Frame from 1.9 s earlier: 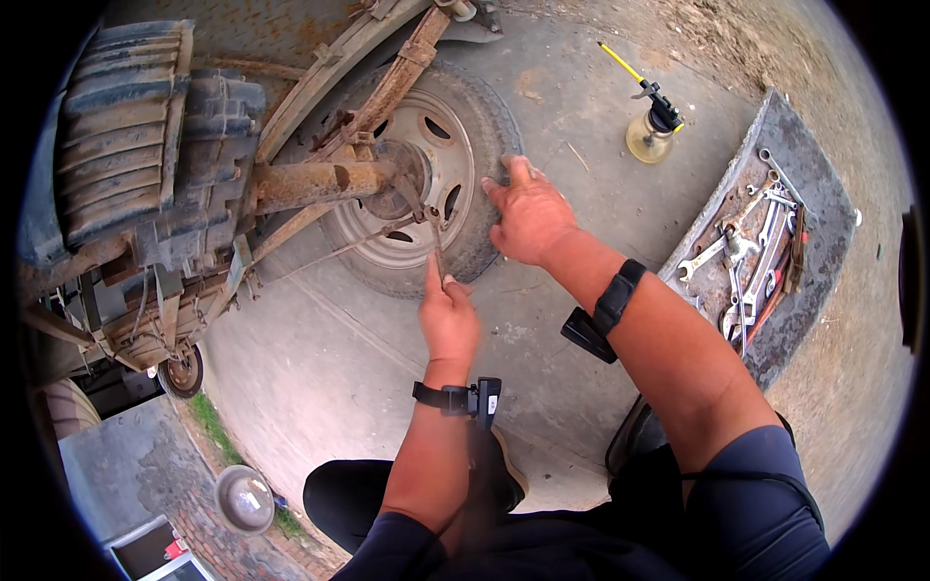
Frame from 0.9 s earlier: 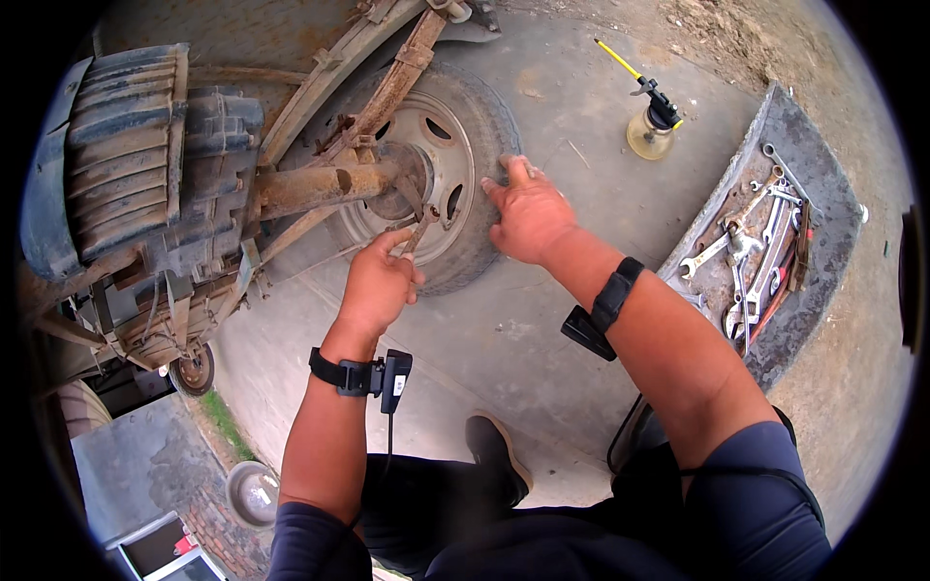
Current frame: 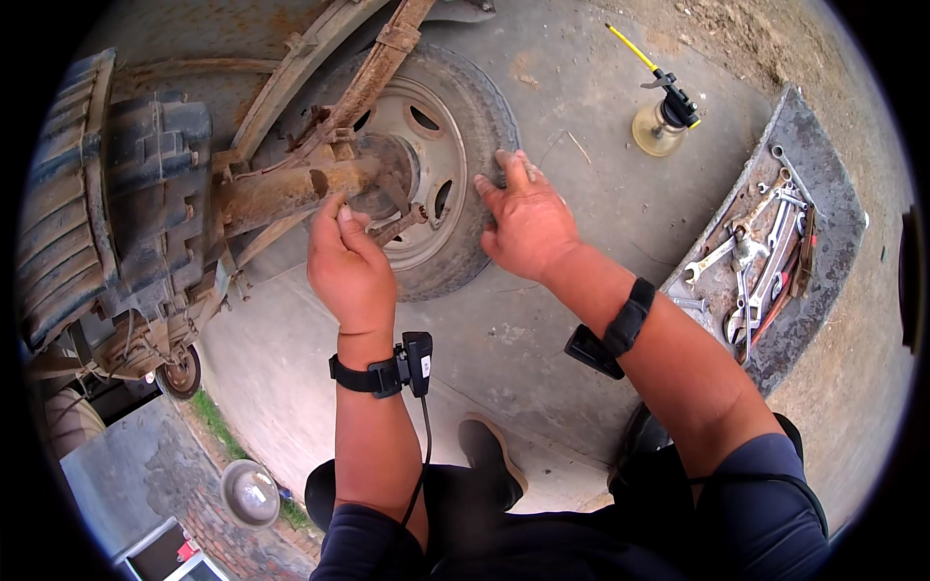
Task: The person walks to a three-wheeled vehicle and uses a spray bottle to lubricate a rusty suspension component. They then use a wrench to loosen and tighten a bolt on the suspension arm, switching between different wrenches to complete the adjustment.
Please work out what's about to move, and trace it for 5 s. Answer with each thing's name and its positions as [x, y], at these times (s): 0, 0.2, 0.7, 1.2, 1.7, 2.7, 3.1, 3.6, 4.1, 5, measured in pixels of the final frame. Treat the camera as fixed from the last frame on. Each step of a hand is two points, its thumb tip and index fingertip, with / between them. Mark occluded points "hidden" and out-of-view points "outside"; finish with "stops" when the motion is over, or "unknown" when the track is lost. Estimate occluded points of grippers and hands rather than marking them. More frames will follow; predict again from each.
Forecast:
rusty open-end wrench: [389, 229] [383, 215] [390, 177] [393, 177] [363, 214] [443, 256] [443, 254] [443, 249] [439, 252] [424, 259]
left hand: [345, 211]/[342, 195] [342, 166]/[344, 157] [370, 90]/[363, 92] [382, 129]/[378, 131] [344, 281]/[340, 252] [468, 294]/[471, 295] [467, 285]/[471, 288] [473, 281]/[474, 285] [466, 284]/[466, 286] [436, 288]/[423, 274]

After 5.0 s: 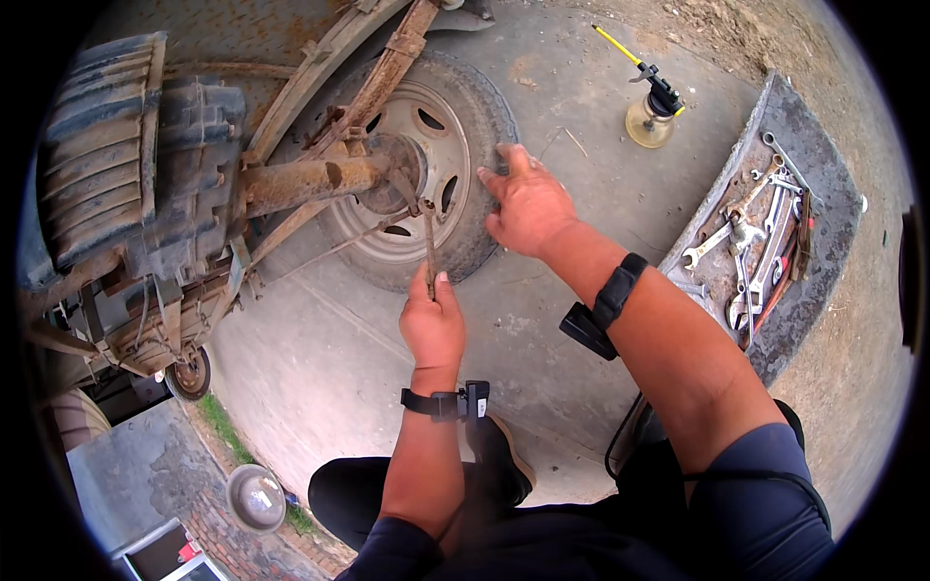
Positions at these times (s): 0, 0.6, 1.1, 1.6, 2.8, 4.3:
rusty open-end wrench: [430, 250] [388, 215] [391, 170] [398, 181] [362, 228] [520, 311]
left hand: [442, 277]/[430, 265] [344, 182]/[329, 169] [368, 87]/[358, 92] [386, 138]/[383, 135] [323, 233]/[321, 215] [516, 339]/[512, 344]
right hand: [496, 215]/[488, 171] [491, 214]/[487, 173] [487, 217]/[482, 176] [497, 213]/[487, 172] [497, 211]/[491, 169] [564, 104]/[548, 55]

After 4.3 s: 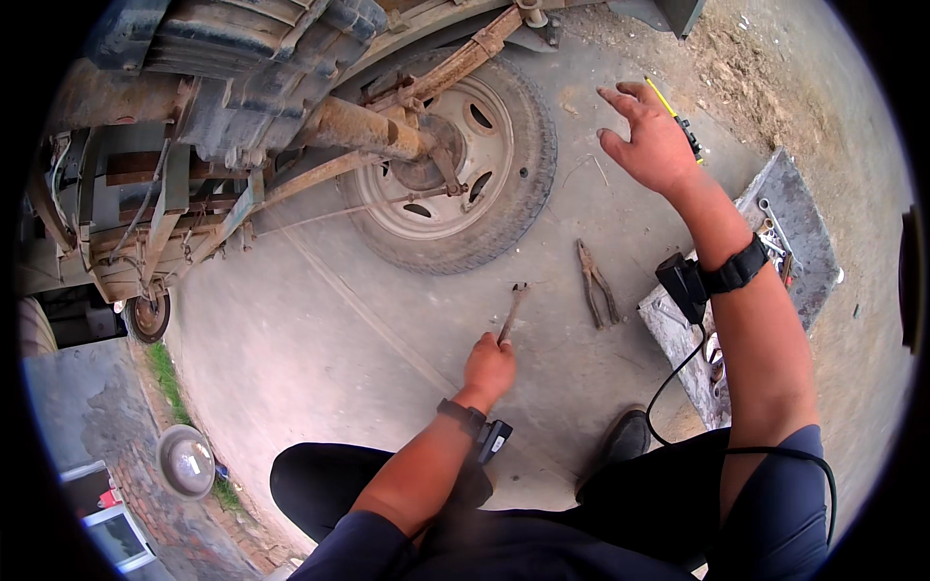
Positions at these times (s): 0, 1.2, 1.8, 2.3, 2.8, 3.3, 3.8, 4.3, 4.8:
small silver wrench: hidden [773, 247] [773, 247] [773, 247] [773, 247] [773, 247] [773, 247] [762, 244] [798, 282]
left hand: [504, 341]/[497, 346] [499, 344]/[489, 335] [504, 340]/[499, 334] [504, 341]/[500, 335] [503, 342]/[500, 337] [504, 348]/[500, 342] [507, 348]/[502, 342] [501, 351]/[499, 345] [529, 334]/[523, 329]
right hand: [608, 132]/[603, 90] [710, 338]/[712, 331] [738, 323]/[739, 320] [745, 322]/[745, 320] [752, 269]/[760, 265] [734, 265]/[748, 272] [726, 276]/[734, 295] [764, 253]/[761, 243] [806, 287]/[807, 287]

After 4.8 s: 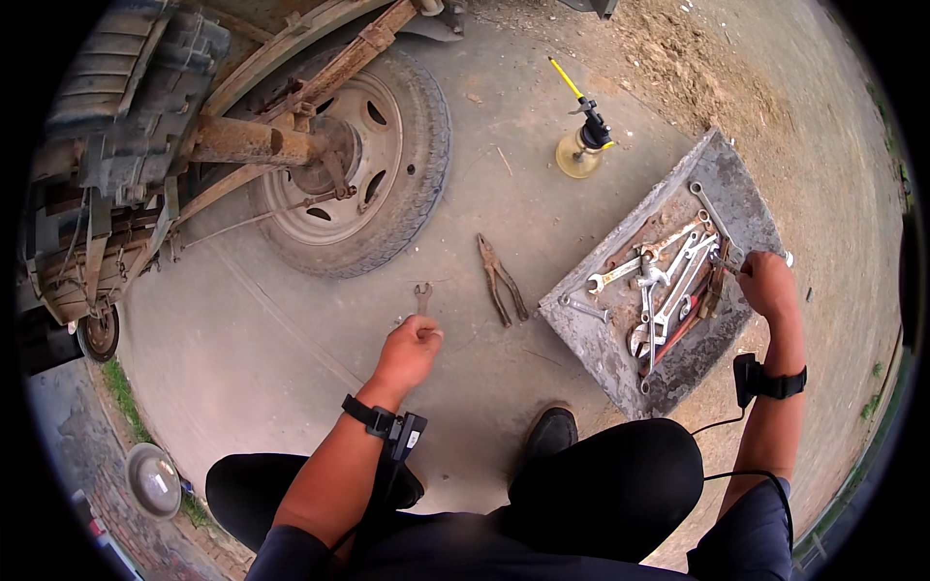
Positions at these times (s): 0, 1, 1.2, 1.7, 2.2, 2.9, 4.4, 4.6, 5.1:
small silver wrench: [735, 272] [283, 228] [284, 218] [319, 183] [348, 133] [320, 148] [308, 149] stops
left hand: [437, 334]/[433, 329] [297, 232]/[309, 228] [297, 223]/[304, 216] [332, 198]/[330, 188] [207, 181]/[204, 170] [226, 143]/[216, 136] [219, 144]/[223, 142] stops
right hand: [748, 275]/[749, 275] [388, 211]/[399, 188] [410, 177]/[427, 142] [360, 166]/[370, 157] [389, 127]/[397, 130] [351, 146]/[361, 142] [352, 142]/[361, 139] [349, 143]/[359, 141] [342, 146]/[354, 142]

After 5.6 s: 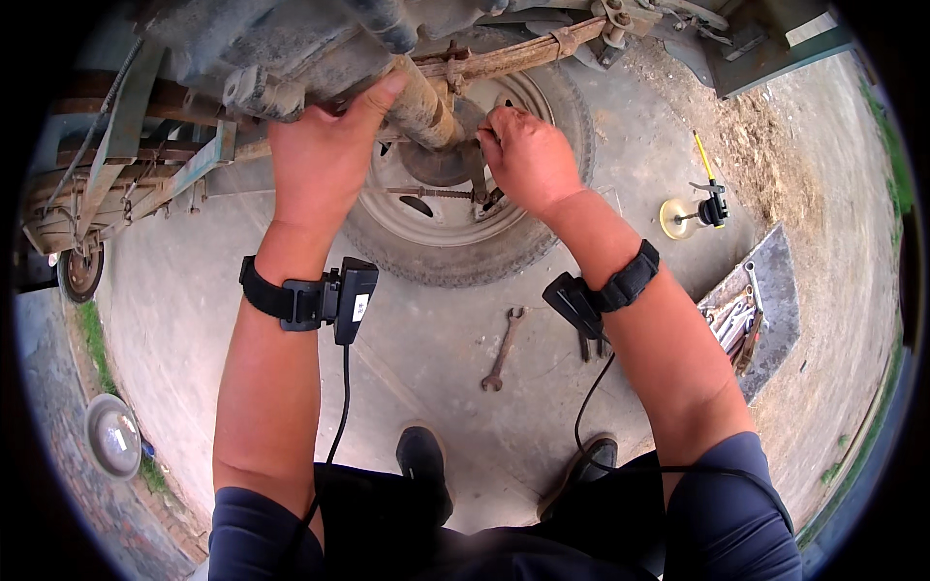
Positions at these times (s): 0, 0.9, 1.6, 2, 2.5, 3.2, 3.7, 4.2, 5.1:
small silver wrench: [481, 134] hidden hidden hidden hidden [492, 162] [518, 140] [686, 190] [699, 396]
left hand: [405, 74]/[371, 73] [399, 80]/[372, 69] [401, 76]/[380, 67] [404, 73]/[374, 82] [400, 79]/[375, 72] [397, 68]/[372, 75] [400, 82]/[373, 72] [362, 74]/[335, 64] [272, 82]/[274, 70]
right hand: [484, 137]/[496, 135] [479, 113]/[472, 88] [484, 68]/[483, 55] [484, 91]/[493, 95] [492, 120]/[497, 118] [503, 202]/[502, 171] [529, 174]/[526, 148] [716, 196]/[697, 185] [704, 401]/[703, 395]

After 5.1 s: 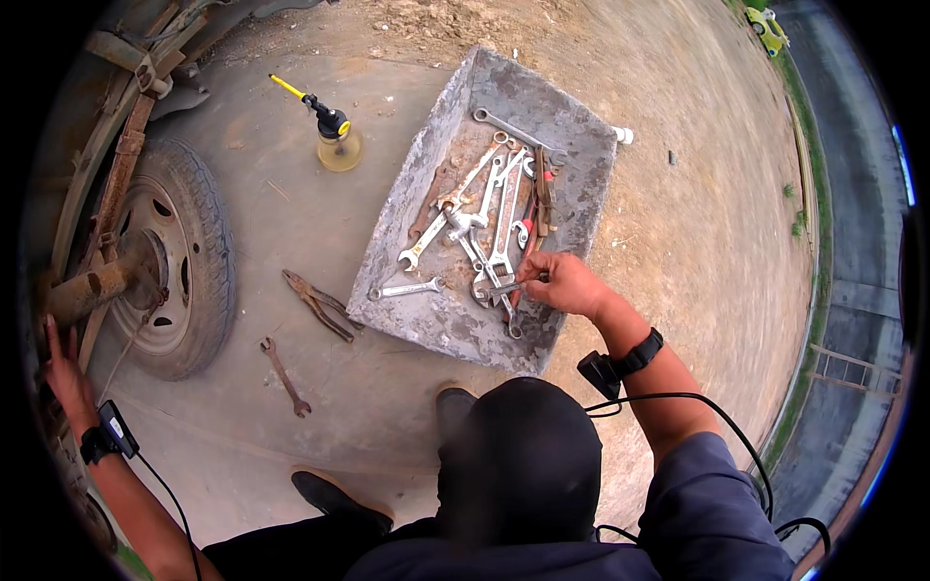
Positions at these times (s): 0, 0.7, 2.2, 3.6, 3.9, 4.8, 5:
small silver wrench: [516, 286] [520, 235] [546, 256] [152, 428] [165, 389] [190, 379] [193, 379]
silver combination wrench: [507, 196] [507, 196] [518, 190] [100, 320] [95, 152] [496, 218] [494, 215]
left hand: [50, 329]/[49, 316] [49, 334]/[47, 321] [50, 335]/[50, 320] [166, 433]/[187, 417] [176, 416]/[199, 418] [199, 407]/[214, 412] [203, 407]/[218, 411]
right hand: [527, 287]/[521, 282] [520, 196]/[515, 217] [506, 202]/[514, 218] [95, 353]/[107, 357] [81, 204]/[96, 198] [491, 254]/[502, 242] [471, 262]/[486, 247]

